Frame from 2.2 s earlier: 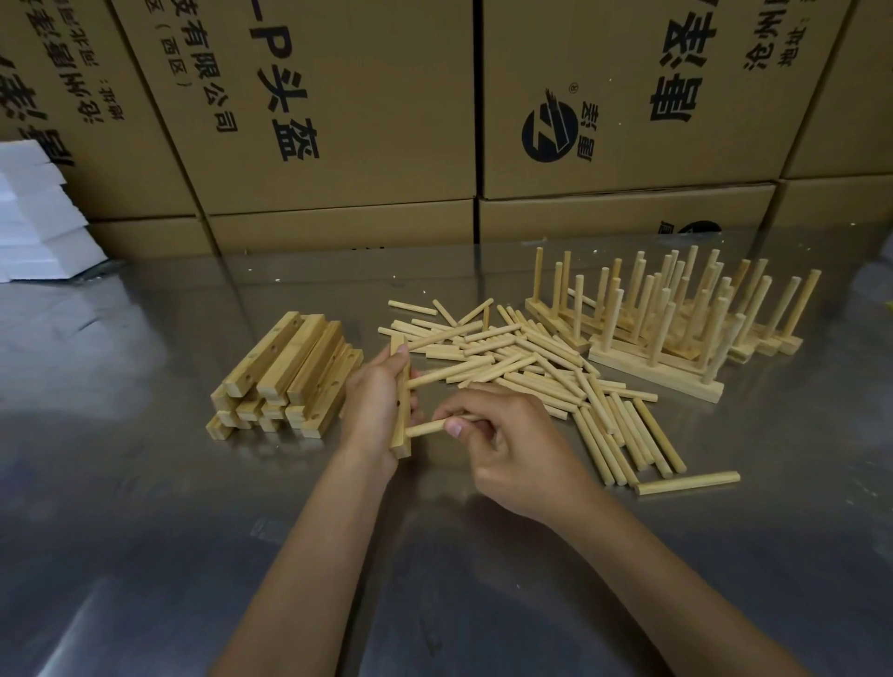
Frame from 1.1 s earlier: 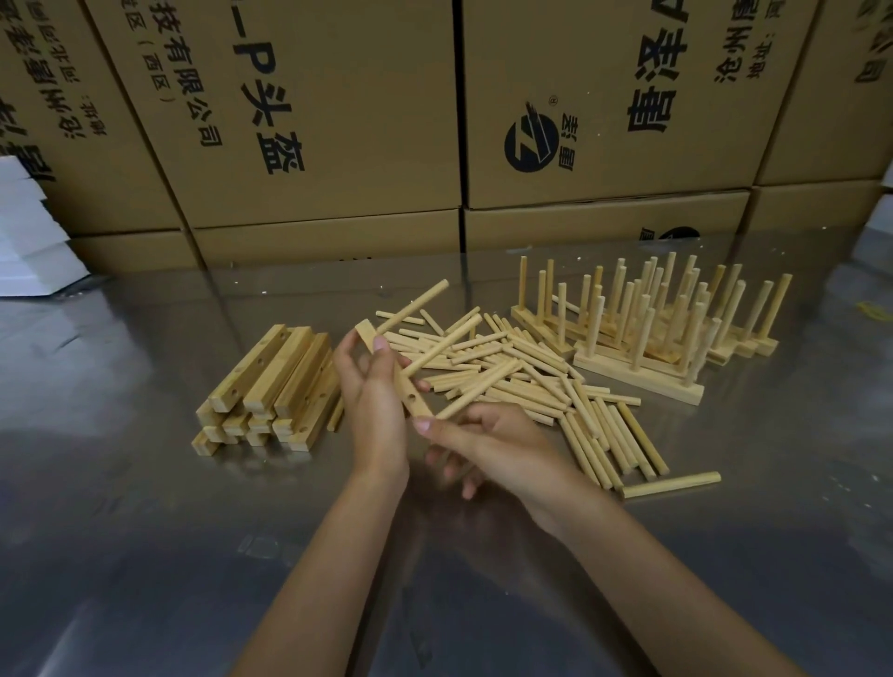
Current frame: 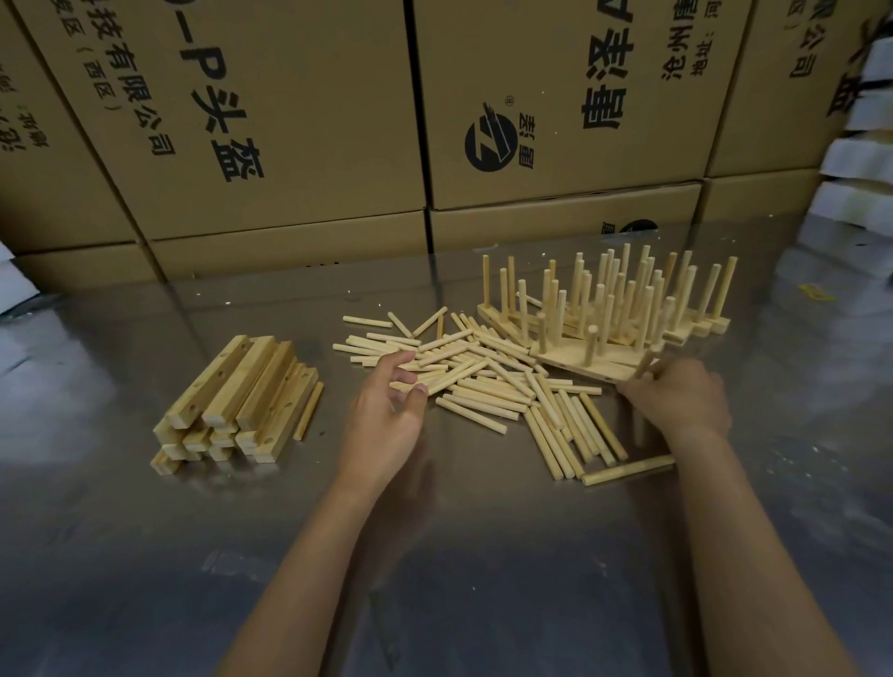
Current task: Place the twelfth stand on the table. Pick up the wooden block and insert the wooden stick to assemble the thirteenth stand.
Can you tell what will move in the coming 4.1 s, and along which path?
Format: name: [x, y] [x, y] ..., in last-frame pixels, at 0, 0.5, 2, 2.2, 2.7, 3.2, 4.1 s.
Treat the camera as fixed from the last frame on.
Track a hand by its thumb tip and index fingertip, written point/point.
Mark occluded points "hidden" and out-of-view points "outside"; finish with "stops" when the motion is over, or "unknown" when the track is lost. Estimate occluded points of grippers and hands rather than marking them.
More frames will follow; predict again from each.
drilled wooden block: hidden hidden [270, 390] [275, 389] [279, 394] [349, 395] [364, 387]
left hand: [418, 384]/[416, 351] [414, 384]/[415, 351] [304, 402]/[272, 373] [313, 409]/[300, 391] [292, 411]/[284, 403] [359, 384]/[352, 389] [364, 384]/[377, 355]
right hand: [626, 381]/[644, 377] [634, 384]/[640, 385] [535, 376]/[540, 399] [505, 384]/[514, 402] [497, 387]/[506, 405] [493, 388]/[502, 408] [460, 374]/[451, 375]

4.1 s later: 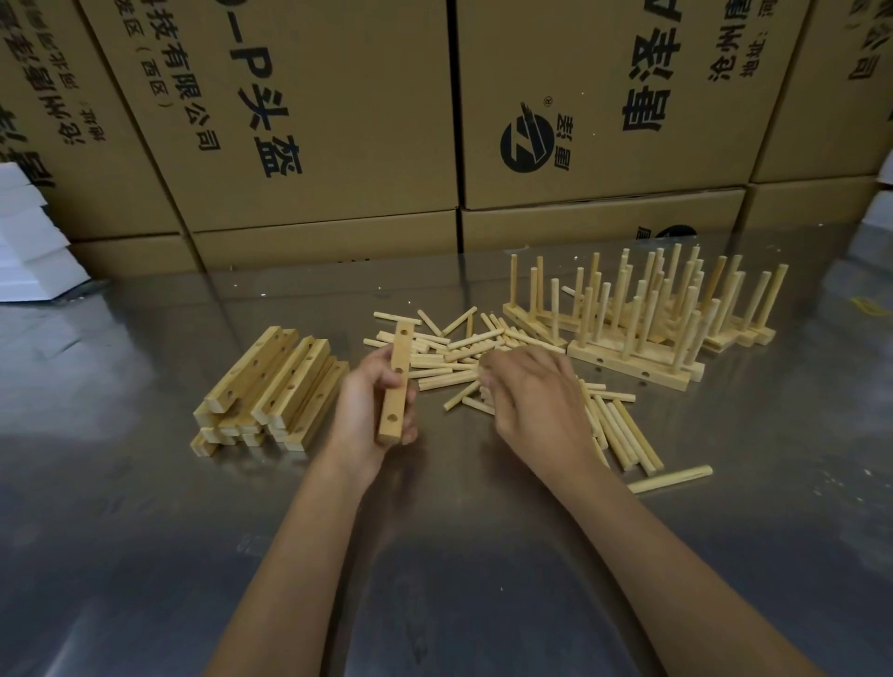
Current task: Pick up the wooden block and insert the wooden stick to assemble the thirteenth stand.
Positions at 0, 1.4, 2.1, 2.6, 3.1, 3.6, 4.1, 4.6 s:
drilled wooden block: [396, 382] [411, 385] [406, 396] [436, 405] [408, 396] [374, 394] [396, 394] [396, 391]
wooden dowel: hidden [464, 334] [460, 336] [484, 353] [446, 331] [393, 323] [423, 322] [423, 316]
wooden dowel: hidden hidden [462, 388] [472, 399] [452, 364] [397, 352] [425, 353] [427, 353]
left hand: [397, 379]/[409, 351] [412, 350]/[424, 337] [411, 365]/[431, 386] [438, 374]/[463, 384] [401, 367]/[423, 371] [366, 371]/[388, 372] [394, 368]/[420, 373] [387, 365]/[415, 368]
right hand: [492, 374]/[482, 375] [525, 352]/[523, 347] [476, 393]/[469, 387] [479, 397]/[465, 406] [495, 363]/[491, 350] [462, 419]/[444, 413] [447, 376]/[451, 370] [433, 391]/[433, 389]

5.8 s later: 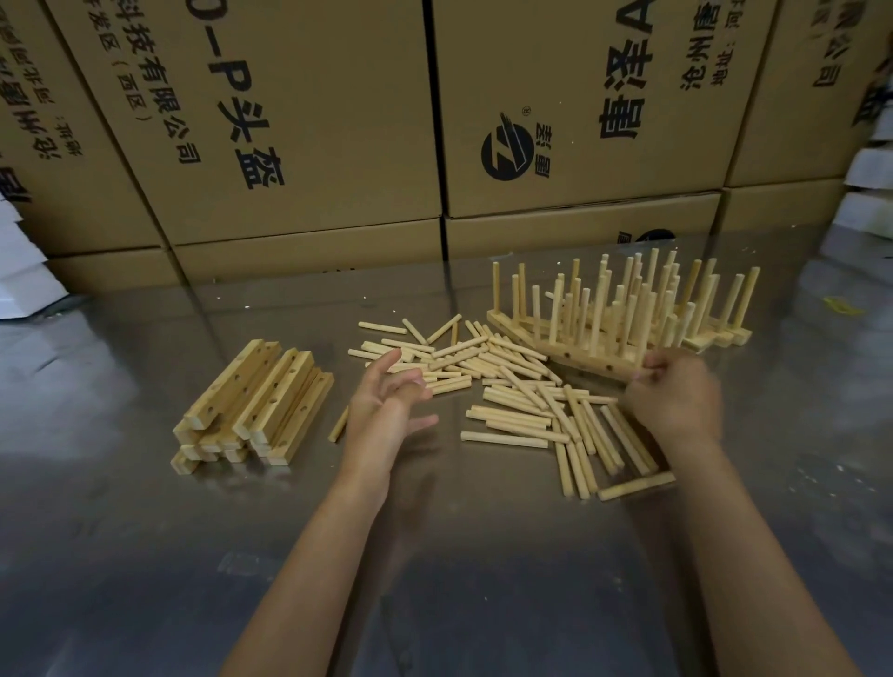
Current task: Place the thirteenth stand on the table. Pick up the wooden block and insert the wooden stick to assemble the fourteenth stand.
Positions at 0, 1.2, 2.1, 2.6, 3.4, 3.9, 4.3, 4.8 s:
drilled wooden block: [593, 363] [609, 378] stops
drilled wooden block: [301, 417] [312, 427] [393, 432] [410, 436] [413, 435] [417, 439] [375, 428] [389, 426]
wooden dowel: [555, 313] [563, 333] stops
wooden dowel: [597, 321] [610, 342] stops
wooden dowel: [645, 331] [662, 351] stops
wooden dowel: hidden hidden hidden [476, 399] [478, 398] [481, 400] [419, 359] [444, 363]
left hand: [417, 379]/[400, 346] [337, 419]/[323, 388] [422, 406]/[414, 356] [436, 378]/[453, 359] [437, 384]/[456, 354] [439, 386]/[458, 359] [375, 375]/[392, 373] [401, 373]/[422, 388]
right hand: [636, 379]/[640, 365] [547, 390]/[549, 401] [486, 423]/[478, 424] [463, 397]/[456, 391] [470, 394]/[464, 395] [471, 394]/[463, 397] [499, 409]/[492, 415] [421, 420]/[418, 413]

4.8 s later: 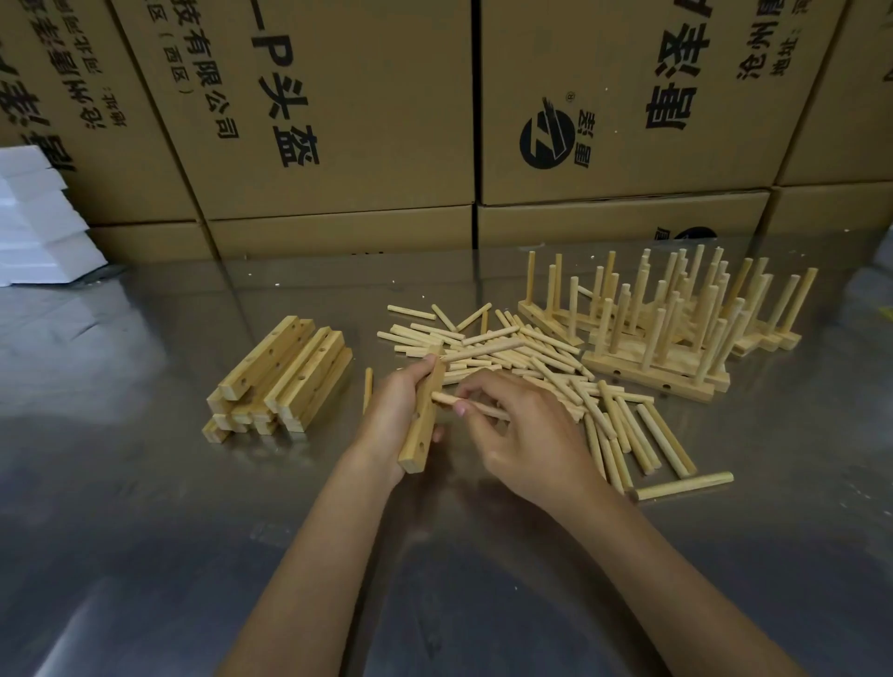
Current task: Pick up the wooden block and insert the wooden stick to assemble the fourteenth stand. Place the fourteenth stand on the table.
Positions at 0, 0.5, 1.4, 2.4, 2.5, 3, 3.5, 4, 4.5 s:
drilled wooden block: [423, 409] [439, 418] [398, 403] [403, 401] [403, 399] [416, 374] [451, 352] [348, 361] [360, 376]
wooden dowel: [479, 350] [491, 359] [431, 335] [434, 332] [430, 325] [397, 301] [399, 293] [354, 313] [355, 312]
wooden dowel: [470, 406] [483, 406] [440, 368] [446, 370] [444, 363] [433, 325] [456, 302] [345, 318] [351, 334]
wooden dowel: hidden hidden [510, 415] [448, 424] [448, 415] [477, 351] [507, 309] [333, 321] [342, 359]
left hand: [435, 357]/[454, 374] [444, 362]/[459, 369] [384, 359]/[406, 363] [386, 351]/[413, 357] [385, 351]/[411, 353] [378, 345]/[400, 344] [404, 353]/[389, 336] [358, 362]/[331, 360] [364, 381]/[339, 379]
right hand: [457, 405]/[453, 398] [472, 403]/[457, 406] [521, 414]/[515, 413] [433, 422]/[427, 421] [427, 424]/[420, 398] [441, 398]/[451, 417] [517, 367]/[515, 369] [517, 388]/[504, 392] [512, 389]/[502, 397]

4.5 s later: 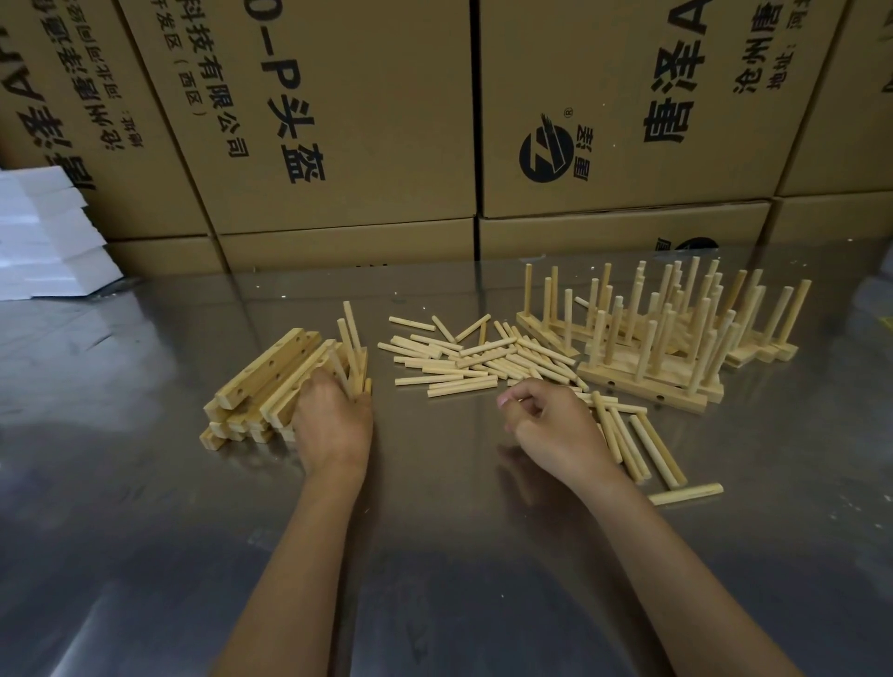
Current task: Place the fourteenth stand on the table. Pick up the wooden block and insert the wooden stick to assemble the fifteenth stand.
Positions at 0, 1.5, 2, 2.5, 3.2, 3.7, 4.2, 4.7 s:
drilled wooden block: [356, 387] [360, 353] stops
drilled wooden block: hidden [299, 391] [462, 377] [433, 392] [424, 422] [430, 422] [434, 425] [410, 415]
wooden dowel: [352, 325] [357, 301] stops
wooden dowel: [347, 346] [353, 316] stops
wooden dowel: [339, 370] [347, 333] stops
wooden dowel: hidden hidden hidden hidden [485, 377] [502, 373] [505, 379] [463, 348]
left hand: [362, 391]/[338, 390] [306, 400]/[294, 381] [455, 384]/[480, 364] [425, 362]/[457, 361] [443, 369]/[457, 394] [448, 362]/[454, 390] [452, 362]/[468, 358] [414, 365]/[434, 382]
right hand: [505, 400]/[495, 407] [507, 409]/[492, 414] [470, 377]/[459, 420] [548, 405]/[540, 409] [509, 386]/[484, 370] [509, 374]/[498, 366] [509, 383]/[496, 386] [552, 356]/[554, 360]

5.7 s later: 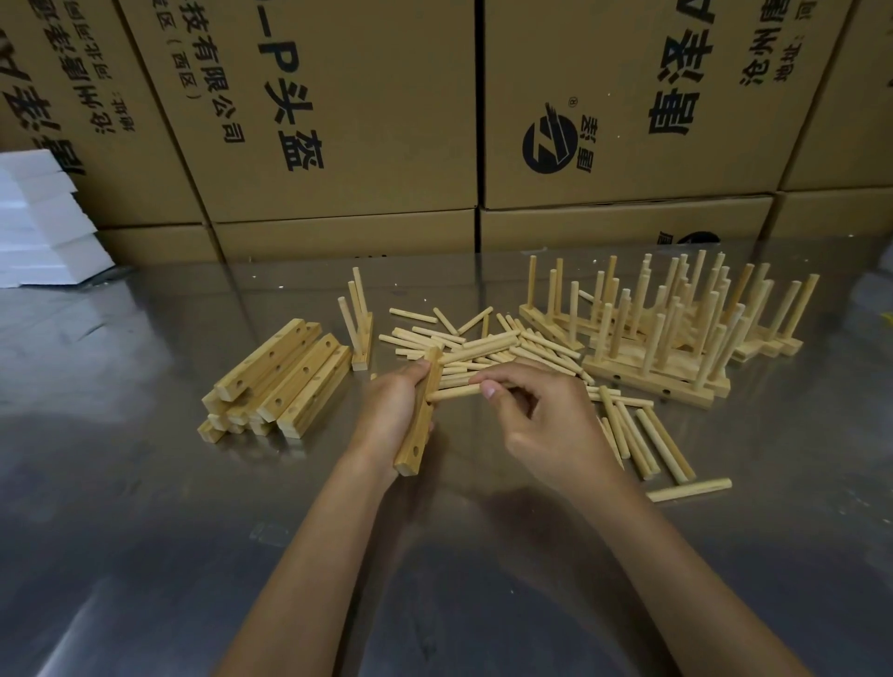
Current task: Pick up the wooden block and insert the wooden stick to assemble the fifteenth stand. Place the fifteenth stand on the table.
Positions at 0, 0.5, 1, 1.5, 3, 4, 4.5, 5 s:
drilled wooden block: [420, 412] [424, 412] [399, 400] [401, 401] [412, 395] [362, 409] [369, 413] [367, 397]
wooden dowel: [479, 349] [483, 348] [436, 326] [436, 329] [449, 326] [355, 337] [355, 333] [358, 323]
wooden dowel: [467, 391] [473, 396] [437, 361] [437, 362] [458, 367] [358, 363] [359, 362] [361, 350]
wooden dowel: hidden hidden hidden [561, 376] [455, 422] [364, 391] [369, 395] [361, 383]
left hand: [424, 361]/[442, 382] [426, 358]/[448, 362] [395, 356]/[415, 361] [396, 363]/[414, 369] [395, 348]/[414, 340] [347, 382]/[364, 401] [359, 392]/[371, 414] [359, 407]/[373, 416]
right hand: [488, 386]/[469, 385] [491, 389]/[473, 394] [586, 408]/[585, 409] [548, 371]/[543, 362] [426, 432]/[419, 394] [358, 472]/[359, 428] [379, 447]/[381, 448] [382, 426]/[372, 426]

